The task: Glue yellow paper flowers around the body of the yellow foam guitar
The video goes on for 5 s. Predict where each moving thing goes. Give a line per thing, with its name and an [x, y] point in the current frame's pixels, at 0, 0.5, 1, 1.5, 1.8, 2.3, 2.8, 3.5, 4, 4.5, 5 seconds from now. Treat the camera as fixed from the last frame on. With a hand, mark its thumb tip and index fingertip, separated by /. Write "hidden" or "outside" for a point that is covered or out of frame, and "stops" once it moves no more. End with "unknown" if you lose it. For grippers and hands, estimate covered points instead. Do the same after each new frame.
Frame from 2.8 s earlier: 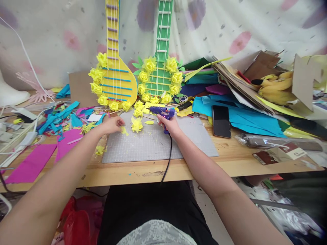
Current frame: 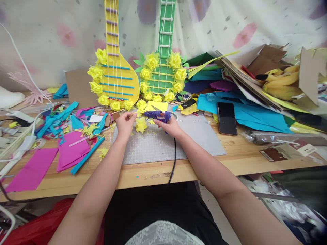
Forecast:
blue hot glue gun: [160, 116] [160, 116] [159, 115] [160, 115] [164, 112] [168, 111] stops
left hand: [136, 114]/[135, 115] [137, 114]/[136, 116] [137, 115]/[137, 115] [137, 115]/[137, 115] [135, 115]/[135, 116] [130, 115]/[130, 112] [133, 116]/[134, 116] [137, 120]/[137, 119] [138, 123]/[133, 116] [136, 122]/[131, 115] [140, 123]/[134, 115]
right hand: [153, 121]/[153, 118] [153, 120]/[155, 121] [153, 120]/[154, 120] [152, 119]/[154, 120] [157, 115]/[160, 120] [161, 113]/[165, 120] stops

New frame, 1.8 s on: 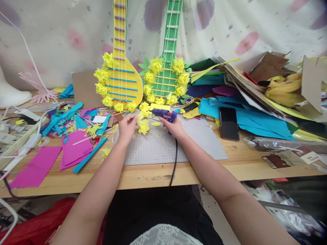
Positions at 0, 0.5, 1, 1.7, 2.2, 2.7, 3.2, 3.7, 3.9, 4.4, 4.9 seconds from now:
blue hot glue gun: [166, 115] [171, 113] [172, 113] [172, 112] [172, 113] [172, 113] [172, 113] [172, 113] [172, 113] [176, 112] [180, 110]
yellow paper flower: [144, 127] [144, 127] [144, 127] [144, 127] [144, 127] [143, 127] [143, 126] [143, 126] [143, 126] [140, 120] [138, 119]
left hand: [138, 117]/[138, 117] [133, 117]/[134, 114] [136, 118]/[137, 117] [140, 122]/[139, 121] [140, 124]/[136, 118] [139, 124]/[134, 117] [142, 125]/[136, 117] [142, 125]/[137, 117] [142, 124]/[136, 116] [139, 115]/[131, 110] [157, 124]/[160, 124]
right hand: [159, 118]/[163, 122] [164, 116]/[167, 123] [164, 115]/[167, 121] [165, 115]/[167, 120] [165, 115]/[167, 120] [164, 115]/[167, 120] [165, 115]/[168, 121] [165, 115]/[168, 121] [165, 115]/[168, 121] [169, 112]/[170, 118] [173, 110]/[174, 116]

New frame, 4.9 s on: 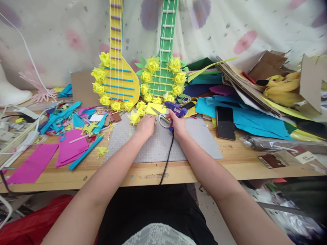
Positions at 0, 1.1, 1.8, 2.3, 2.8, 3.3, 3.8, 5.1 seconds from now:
blue hot glue gun: [176, 110] [175, 110] [171, 114] [171, 115] [171, 114] [171, 115] hidden [174, 110]
yellow paper petal: hidden [154, 121] [149, 117] [150, 118] [151, 118] [151, 118] [151, 117] [125, 111]
left hand: [153, 123]/[156, 123] [151, 121]/[153, 117] [149, 119]/[146, 114] [150, 120]/[146, 114] [150, 120]/[148, 114] [150, 120]/[147, 114] [151, 119]/[146, 112] [127, 113]/[123, 113]
right hand: [169, 109]/[170, 115] [167, 110]/[168, 116] [165, 119]/[170, 120] [164, 120]/[169, 119] [164, 120]/[169, 119] [164, 122]/[169, 121] unknown

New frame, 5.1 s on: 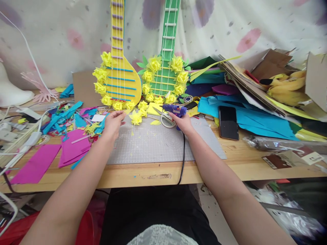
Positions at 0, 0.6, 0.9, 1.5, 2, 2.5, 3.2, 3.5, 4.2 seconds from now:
yellow paper petal: [127, 112] [130, 120] [130, 121] hidden hidden hidden hidden hidden hidden
left hand: [129, 113]/[125, 113] [135, 122]/[125, 118] [134, 121]/[125, 118] [132, 120]/[123, 112] [133, 117]/[124, 108] [158, 125]/[161, 121] [150, 123]/[156, 116] [152, 120]/[150, 112] [151, 122]/[146, 112]
right hand: [168, 113]/[172, 118] [168, 113]/[171, 117] [168, 113]/[170, 117] [168, 113]/[170, 117] [168, 113]/[171, 117] [172, 110]/[174, 116] [169, 111]/[172, 116] [170, 113]/[173, 119] [167, 122]/[172, 123]

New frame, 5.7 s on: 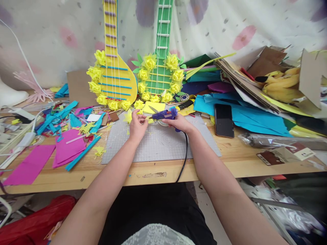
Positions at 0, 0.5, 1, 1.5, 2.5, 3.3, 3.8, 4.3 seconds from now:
blue hot glue gun: [167, 115] [168, 114] [170, 112] [177, 106] stops
yellow paper petal: [148, 118] [148, 119] [146, 117] [123, 111] [127, 122] hidden hidden hidden
left hand: [147, 121]/[140, 111] [146, 121]/[140, 110] [144, 120]/[139, 111] [127, 113]/[118, 104] [127, 121]/[126, 121] [131, 123]/[128, 121] [123, 123]/[120, 108] [127, 129]/[132, 111]
right hand: [162, 121]/[166, 121] [163, 120]/[168, 121] [164, 117]/[169, 119] [170, 109]/[174, 115] stops

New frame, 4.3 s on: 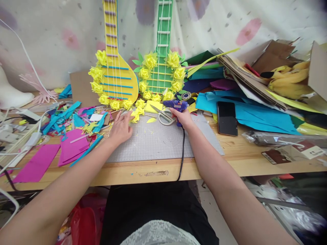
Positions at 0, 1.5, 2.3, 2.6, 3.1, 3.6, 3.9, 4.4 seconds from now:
yellow paper flower: [135, 116] [139, 117] [133, 117] [122, 108] [125, 124] [125, 123] [125, 121] [126, 120]
left hand: [129, 128]/[133, 110] [135, 112]/[129, 106] [130, 117]/[119, 103] [124, 114]/[116, 97] [114, 121]/[116, 108] [123, 124]/[127, 113] [121, 118]/[124, 109] [126, 117]/[127, 105]

